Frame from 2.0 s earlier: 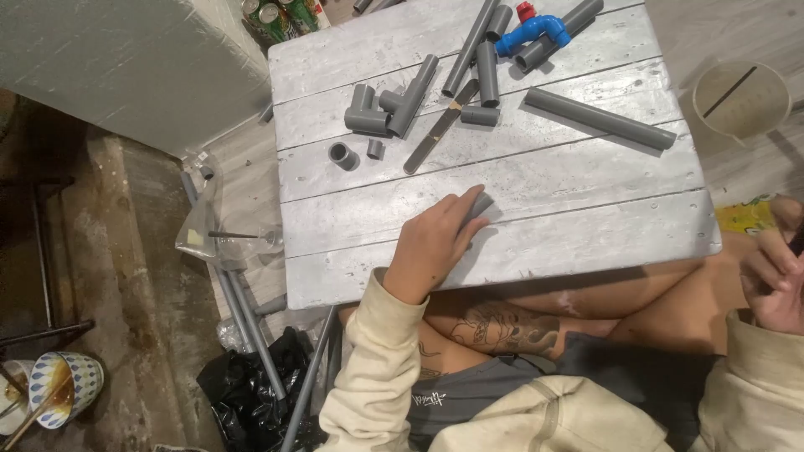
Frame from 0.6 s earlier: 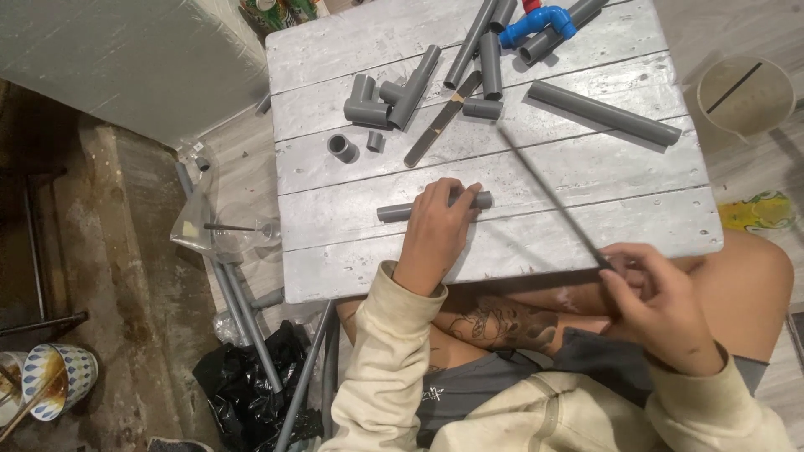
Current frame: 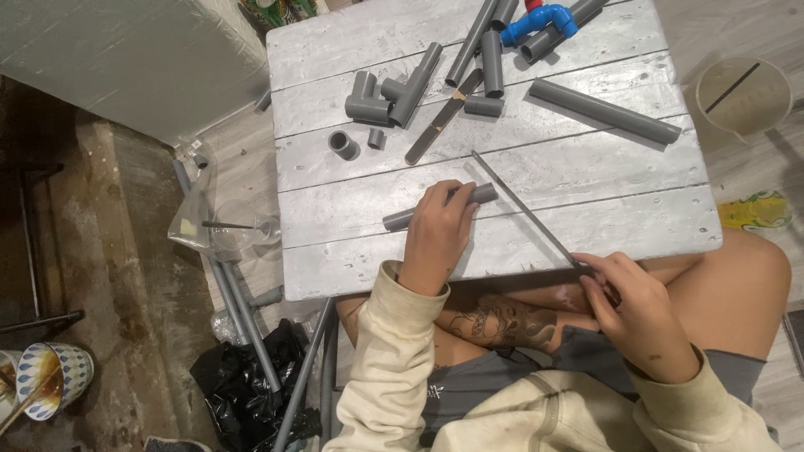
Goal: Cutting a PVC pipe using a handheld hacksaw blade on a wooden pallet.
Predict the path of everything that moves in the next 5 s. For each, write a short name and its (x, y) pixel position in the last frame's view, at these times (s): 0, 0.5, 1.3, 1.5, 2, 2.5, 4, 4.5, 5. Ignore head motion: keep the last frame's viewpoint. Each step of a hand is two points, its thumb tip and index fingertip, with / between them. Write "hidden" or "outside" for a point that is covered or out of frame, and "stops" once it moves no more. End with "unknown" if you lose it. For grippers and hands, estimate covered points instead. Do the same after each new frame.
short gray PVC pipe: (440, 207) (445, 212) (456, 210) (457, 210) (461, 210) (464, 208) (462, 207) (456, 209) (456, 209)
thin hacksaw blade: (531, 217) (531, 221) (520, 225) (516, 228) (502, 238) (502, 238) (509, 226) stops
left hand: (472, 207)/(473, 186) (472, 203)/(467, 185) (456, 216)/(460, 197) (457, 217)/(460, 194) (436, 226)/(428, 188) (430, 213)/(415, 202) (459, 215)/(456, 201) (420, 210)/(439, 189) (329, 221)/(362, 224)
right hand: (586, 289)/(575, 258) (581, 291)/(573, 264) (572, 290)/(568, 270) (569, 295)/(564, 271) (556, 301)/(549, 279) (557, 302)/(548, 278) (562, 291)/(555, 269) stops

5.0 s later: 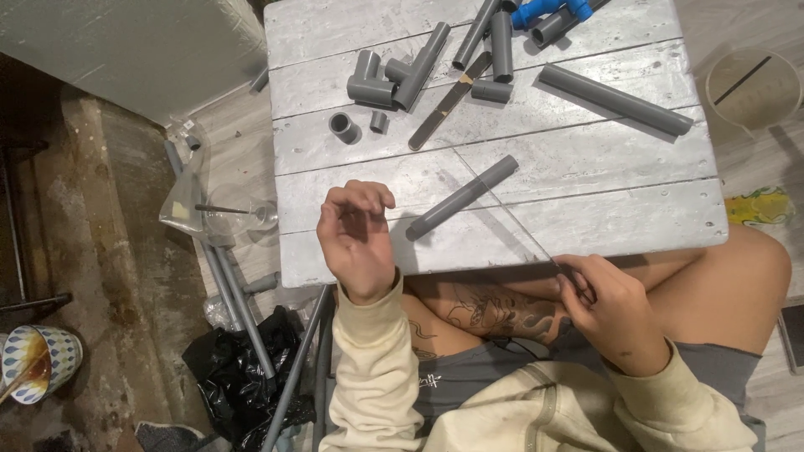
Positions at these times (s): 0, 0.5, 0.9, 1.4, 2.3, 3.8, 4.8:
left hand: (329, 206)/(364, 210) (387, 219)/(401, 216) (475, 200)/(471, 174) (472, 208)/(487, 170) (471, 205)/(483, 172) (469, 202)/(483, 169) (472, 201)/(486, 166)
right hand: (563, 283)/(558, 261) (563, 283)/(559, 261) (563, 283)/(558, 260) (565, 283)/(559, 261) (564, 292)/(558, 258) (547, 303)/(560, 300) (580, 285)/(569, 254)

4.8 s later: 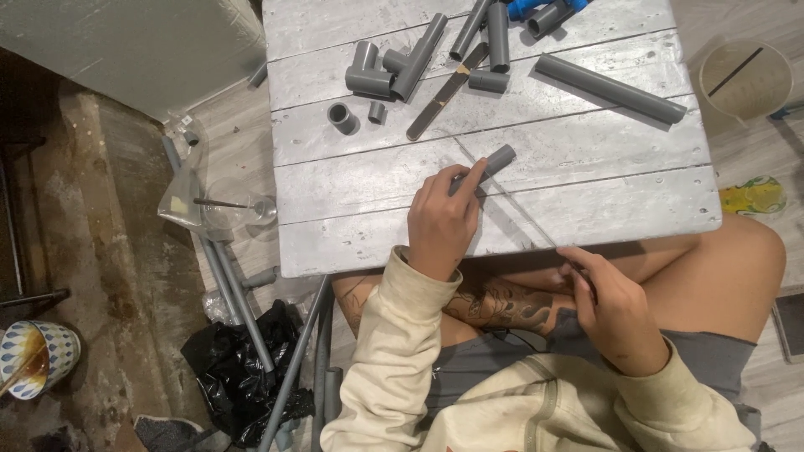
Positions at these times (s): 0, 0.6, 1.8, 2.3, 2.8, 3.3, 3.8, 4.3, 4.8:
thin hacksaw blade: (518, 207) (518, 207) (522, 202) (524, 201) (524, 199) (526, 190) (526, 189) (524, 185) (522, 180)
right hand: (577, 279)/(566, 247) (581, 277)/(565, 245) (579, 273)/(574, 235) (576, 270)/(565, 234) (577, 269)/(566, 232) (576, 260)/(559, 224) (575, 258)/(559, 221) (571, 253)/(554, 218) (574, 242)/(555, 210)

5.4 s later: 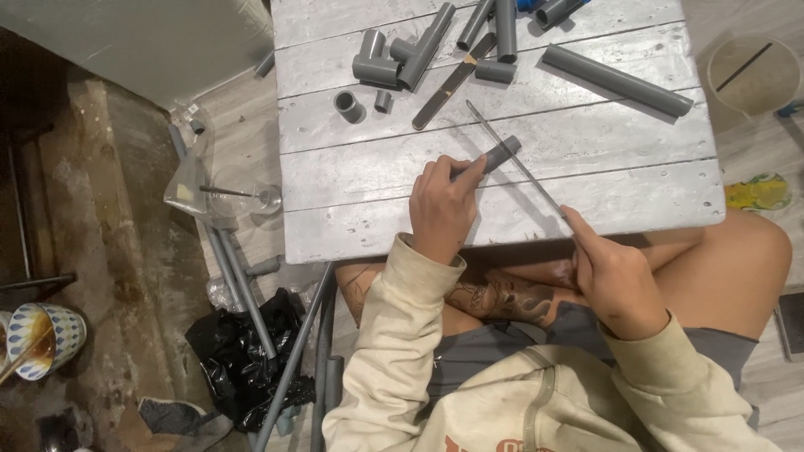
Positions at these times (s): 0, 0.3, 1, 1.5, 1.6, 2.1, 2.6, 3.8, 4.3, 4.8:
thin hacksaw blade: (528, 173) (520, 165) (526, 169) (520, 164) (516, 160) (495, 141) (489, 139) (501, 164) (483, 150) (491, 150)
right hand: (581, 245)/(569, 205) (579, 233)/(562, 193) (586, 239)/(570, 199) (577, 227)/(558, 198) (569, 213)/(551, 181) (557, 197)/(538, 167) (550, 193)/(531, 164) (564, 238)/(547, 197) (552, 220)/(534, 180) (563, 221)/(540, 180)

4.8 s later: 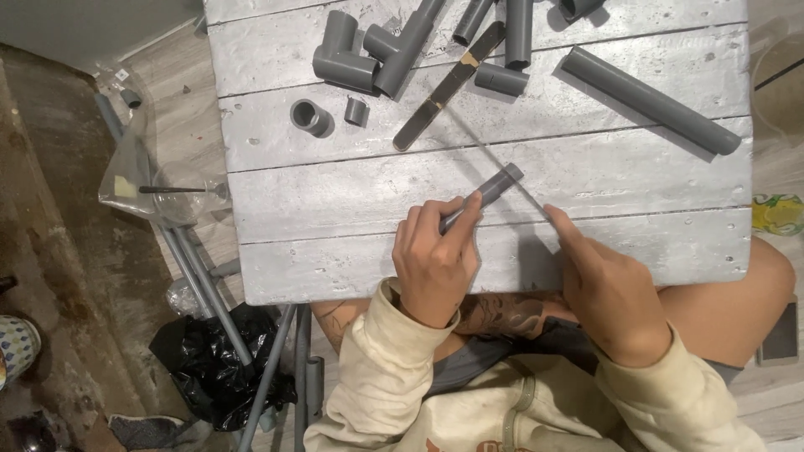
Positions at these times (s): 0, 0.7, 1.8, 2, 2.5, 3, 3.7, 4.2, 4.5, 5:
thin hacksaw blade: (496, 162) (537, 163) (506, 181) (507, 182) (502, 175) (497, 166) (505, 170) (503, 168) (511, 175) (526, 177)
right hand: (572, 255)/(552, 209) (600, 262)/(588, 217) (572, 271)/(560, 226) (570, 268)/(557, 226) (571, 266)/(556, 222) (568, 258)/(550, 214) (572, 267)/(554, 221) (568, 260)/(553, 218) (580, 270)/(563, 225) (586, 266)/(574, 220)

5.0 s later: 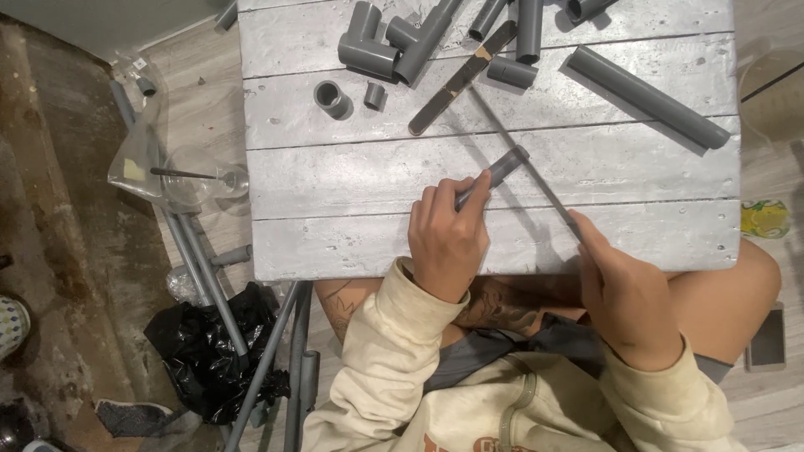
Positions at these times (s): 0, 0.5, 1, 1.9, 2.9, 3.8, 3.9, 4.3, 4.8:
thin hacksaw blade: (533, 172) (521, 172) (516, 164) (514, 163) (531, 178) (525, 171) (520, 164) (533, 177) (525, 170)
right hand: (587, 258)/(577, 213) (581, 261)/(569, 220) (576, 253)/(565, 209) (576, 248)/(564, 206) (597, 264)/(585, 224) (590, 247)/(579, 212) (585, 241)/(571, 204) (600, 259)/(588, 223) (593, 250)/(578, 214)

